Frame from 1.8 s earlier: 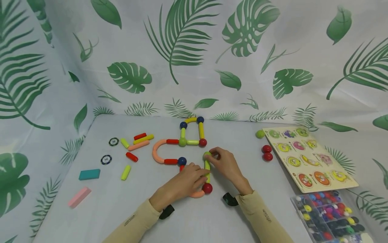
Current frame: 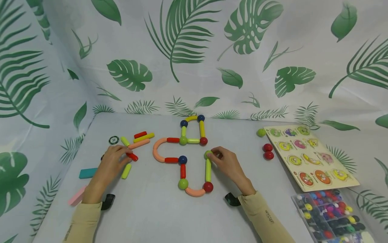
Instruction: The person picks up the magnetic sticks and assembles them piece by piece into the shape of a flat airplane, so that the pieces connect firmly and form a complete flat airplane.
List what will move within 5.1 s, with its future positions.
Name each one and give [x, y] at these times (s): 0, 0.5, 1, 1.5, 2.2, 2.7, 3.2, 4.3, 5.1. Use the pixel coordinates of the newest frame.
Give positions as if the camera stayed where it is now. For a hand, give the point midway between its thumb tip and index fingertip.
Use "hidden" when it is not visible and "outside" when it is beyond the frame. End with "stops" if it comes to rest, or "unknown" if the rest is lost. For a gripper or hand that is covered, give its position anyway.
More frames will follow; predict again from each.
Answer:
short red magnetic stick: [132, 157] [135, 157] [164, 150] [193, 155] [195, 157] [194, 159] stops
left hand: [139, 156] [141, 158] [169, 154] [198, 156] [199, 158] [194, 161] [194, 161] [157, 145] [144, 148]
right hand: [216, 153] [215, 154] [215, 154] [214, 154] [212, 155] [211, 157] [210, 159] [210, 159] [219, 157]

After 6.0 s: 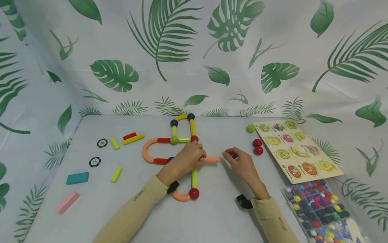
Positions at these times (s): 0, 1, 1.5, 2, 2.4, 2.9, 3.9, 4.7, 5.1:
long straight peach magnetic stick: [210, 160] [211, 168] [211, 158] [207, 146] stops
long yellow magnetic stick: [133, 139] [133, 139] [133, 139] [133, 139] [133, 139] [134, 138] [149, 141] [212, 164] [212, 168]
left hand: [210, 161] [183, 157] [164, 159] [163, 159] [156, 153] [135, 141] [153, 144] [213, 164] [213, 168]
right hand: [230, 153] [224, 167] [222, 160] [218, 148] [217, 148] [222, 150] [227, 148] [232, 146] [231, 147]

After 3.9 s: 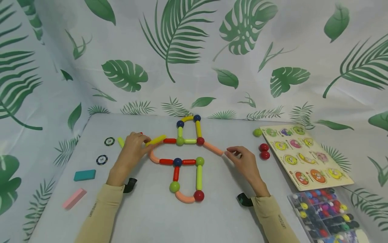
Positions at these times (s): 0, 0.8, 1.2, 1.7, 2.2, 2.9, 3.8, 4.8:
long yellow magnetic stick: [156, 141] [218, 167] [218, 171] [216, 171] [216, 171] [215, 161] stops
left hand: [159, 145] [219, 167] [218, 170] [204, 157] [205, 161] [205, 161] [195, 162] [191, 163]
right hand: [233, 151] [239, 149] [238, 150] [234, 160] [227, 172] [225, 162] [232, 159] [272, 153]

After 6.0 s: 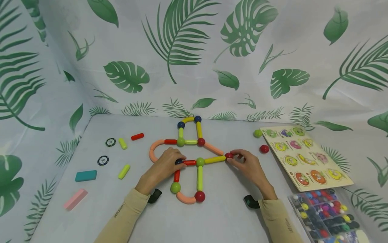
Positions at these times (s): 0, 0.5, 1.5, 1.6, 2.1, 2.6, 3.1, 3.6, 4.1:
short red magnetic stick: [190, 163] [190, 163] [181, 164] [179, 164] [176, 164] stops
long straight peach magnetic stick: [214, 149] [214, 149] [207, 150] [205, 150] stops
long yellow magnetic stick: [215, 160] [215, 160] [206, 160] [205, 160] stops
red magnetic ball: [229, 157] [228, 155] [221, 157] [219, 157] [216, 158] stops
short lime green magnetic stick: [124, 171] [124, 171] [124, 171] [124, 171] [124, 171] [124, 171] [124, 171] [150, 163] [204, 168]
magnetic stick airplane frame: [181, 158] [181, 158] [173, 159] [171, 159] [168, 159] stops
right hand: [236, 157] [234, 155] [227, 157] [225, 157] [222, 157] [225, 156] [232, 155] [237, 154] [241, 153]

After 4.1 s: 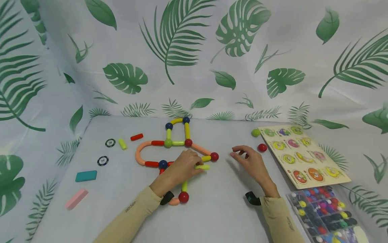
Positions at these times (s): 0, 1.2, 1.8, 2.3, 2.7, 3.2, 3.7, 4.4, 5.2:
short lime green magnetic stick: [202, 167] [203, 176] [207, 173] [226, 163] stops
short lime green magnetic stick: [122, 144] [122, 144] [122, 144] [122, 144] [122, 144] [122, 144] [122, 142] [146, 143] [208, 178]
left hand: [210, 169] [174, 161] [172, 163] [172, 163] [172, 163] [159, 153] [130, 144] [152, 147] [212, 178]
right hand: [238, 152] [214, 171] [214, 173] [233, 164] [231, 163] [231, 163] [234, 161] [235, 160] [231, 163]

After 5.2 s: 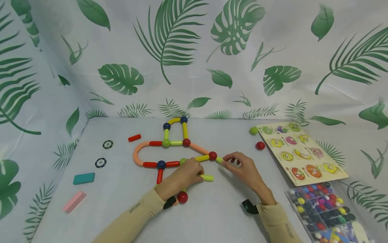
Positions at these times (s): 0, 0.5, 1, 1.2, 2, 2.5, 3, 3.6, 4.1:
short lime green magnetic stick: [207, 178] [205, 177] [206, 176] [218, 164] [223, 152] stops
left hand: [211, 178] [193, 163] [178, 159] [178, 159] [176, 159] [176, 159] [176, 160] stops
right hand: [229, 162] [214, 176] [211, 176] [222, 166] [227, 153] [227, 153] [228, 154] [236, 147] [265, 140]

